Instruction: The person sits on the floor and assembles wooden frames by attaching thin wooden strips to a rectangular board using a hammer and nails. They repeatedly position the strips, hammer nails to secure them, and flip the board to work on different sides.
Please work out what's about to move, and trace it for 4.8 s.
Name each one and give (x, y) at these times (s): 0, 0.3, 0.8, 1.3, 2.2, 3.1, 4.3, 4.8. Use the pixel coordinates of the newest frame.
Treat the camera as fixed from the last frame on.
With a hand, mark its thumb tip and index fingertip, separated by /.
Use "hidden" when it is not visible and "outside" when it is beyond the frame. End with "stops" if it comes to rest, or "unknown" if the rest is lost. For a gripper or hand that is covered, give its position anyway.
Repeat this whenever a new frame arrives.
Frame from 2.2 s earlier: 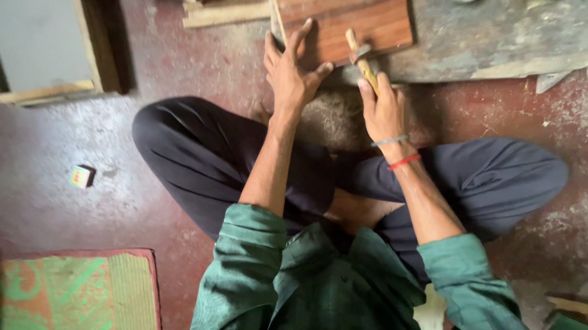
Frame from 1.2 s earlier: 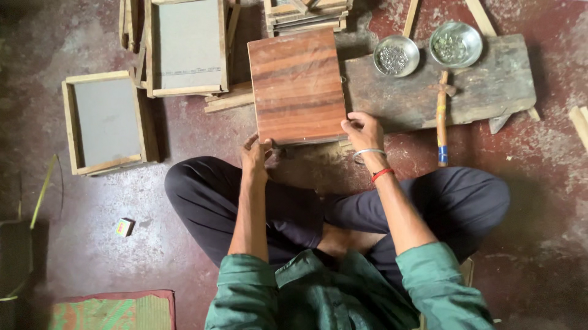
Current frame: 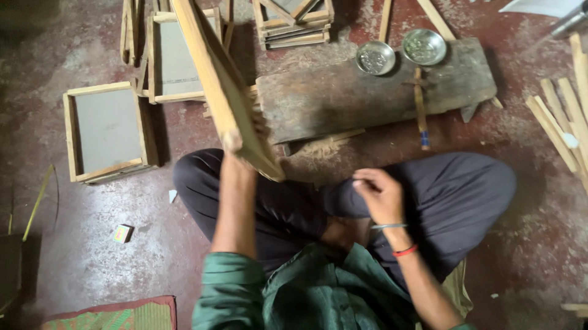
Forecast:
framed wood-grain board with pale back: (225, 82) (257, 87) (310, 108) (327, 130) (181, 41) (186, 42) stops
partly framed wood-grain board with gray back: (107, 131) (107, 131) (107, 131) (107, 131) (107, 131) (105, 119) (108, 153) (87, 132)
short brown wooden strip: (109, 170) (109, 170) (109, 170) (109, 170) (109, 170) (108, 168) (99, 200) (76, 191)
short pale wooden strip: (99, 88) (99, 88) (99, 88) (99, 88) (99, 88) (98, 80) (112, 114) (95, 71)
left hand: (240, 108)/(256, 105) (221, 100)/(240, 100) (243, 102)/(253, 103) (267, 126)/(267, 122) (192, 86)/(201, 75) (140, 157)/(140, 151) (140, 184)/(134, 187) (129, 187)/(121, 187)
right hand: (354, 185)/(356, 174) (352, 156)/(346, 147) (361, 116)/(352, 116) (385, 134)/(379, 135) (369, 141)/(364, 133) (361, 141)/(358, 134) (352, 139)/(346, 132) (294, 122)/(288, 112)

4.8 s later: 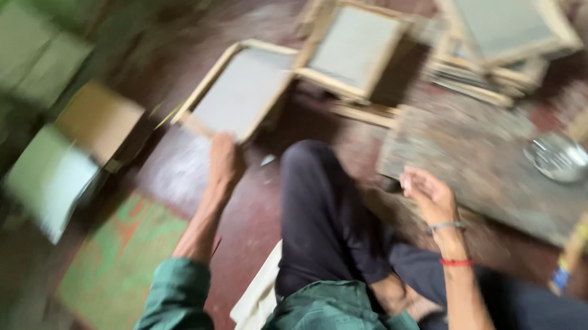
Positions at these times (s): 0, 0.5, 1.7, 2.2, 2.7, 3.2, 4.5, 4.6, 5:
partly framed wood-grain board with gray back: (239, 92) (259, 106) (236, 141) (223, 153) (248, 110) (442, 159) (459, 176) (473, 179) (468, 178)
short brown wooden strip: (204, 128) (192, 130) (198, 154) (189, 164) (204, 111) (444, 148) (481, 161) (465, 141) (460, 161)
short pale wooden strip: (271, 48) hidden (273, 82) (276, 85) (302, 65) (524, 177) (539, 211) (542, 210) (535, 210)
left hand: (239, 149)/(234, 146) (245, 165)/(236, 156) (212, 169)/(191, 166) (206, 181)/(182, 178) (219, 143)/(195, 129) (384, 166)/(374, 129) (394, 154)/(398, 143) (381, 146)/(384, 135) (369, 136)/(369, 119)
right hand: (407, 183)/(405, 170) (316, 104)/(321, 87) (296, 110)/(287, 94) (272, 116)/(271, 101) (315, 99)/(312, 91) (500, 213)/(523, 194) (508, 239)/(522, 236) (510, 239)/(523, 235) (504, 238)/(518, 230)

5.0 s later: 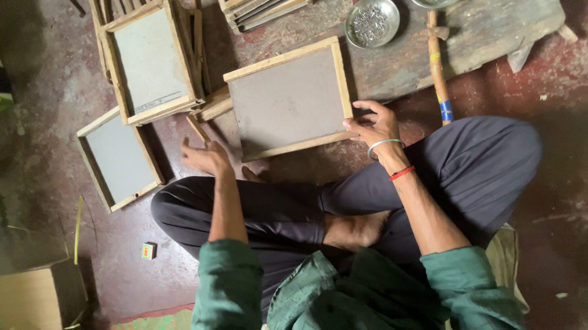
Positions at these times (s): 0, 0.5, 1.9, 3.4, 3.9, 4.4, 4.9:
partly framed wood-grain board with gray back: (288, 101) (281, 102) (277, 103) (263, 99) (253, 88) (270, 82) (277, 86)
short pale wooden strip: (342, 81) (335, 85) (331, 86) (319, 89) (299, 81) hidden hidden
left hand: (202, 142)/(183, 134) (340, 145)/(333, 118) (335, 149)/(332, 122) (299, 124)/(302, 118) (274, 89)/(272, 77) (311, 41)/(312, 33) (315, 54)/(314, 37)
right hand: (345, 120)/(353, 102) (338, 127)/(345, 103) (334, 128)/(340, 104) (341, 88)/(341, 52) (317, 81)/(319, 74) (326, 117)/(335, 121) (329, 121)/(329, 130)

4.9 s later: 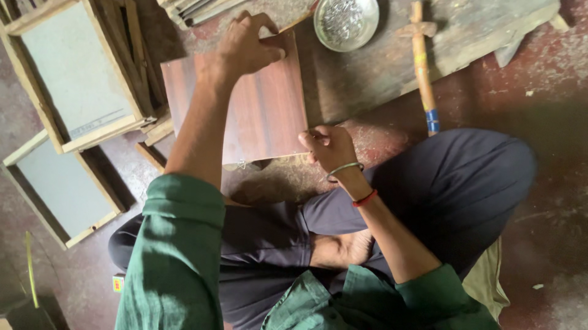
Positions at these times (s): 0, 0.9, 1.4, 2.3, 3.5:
left hand: (277, 54)/(273, 32) (294, 100)/(282, 54) (293, 101)/(283, 54) (293, 104)/(283, 55) (293, 106)/(282, 58)
right hand: (301, 135)/(302, 142) (301, 132)/(306, 137) (309, 125)/(317, 129) (290, 63)/(293, 45) (289, 64)/(293, 47)

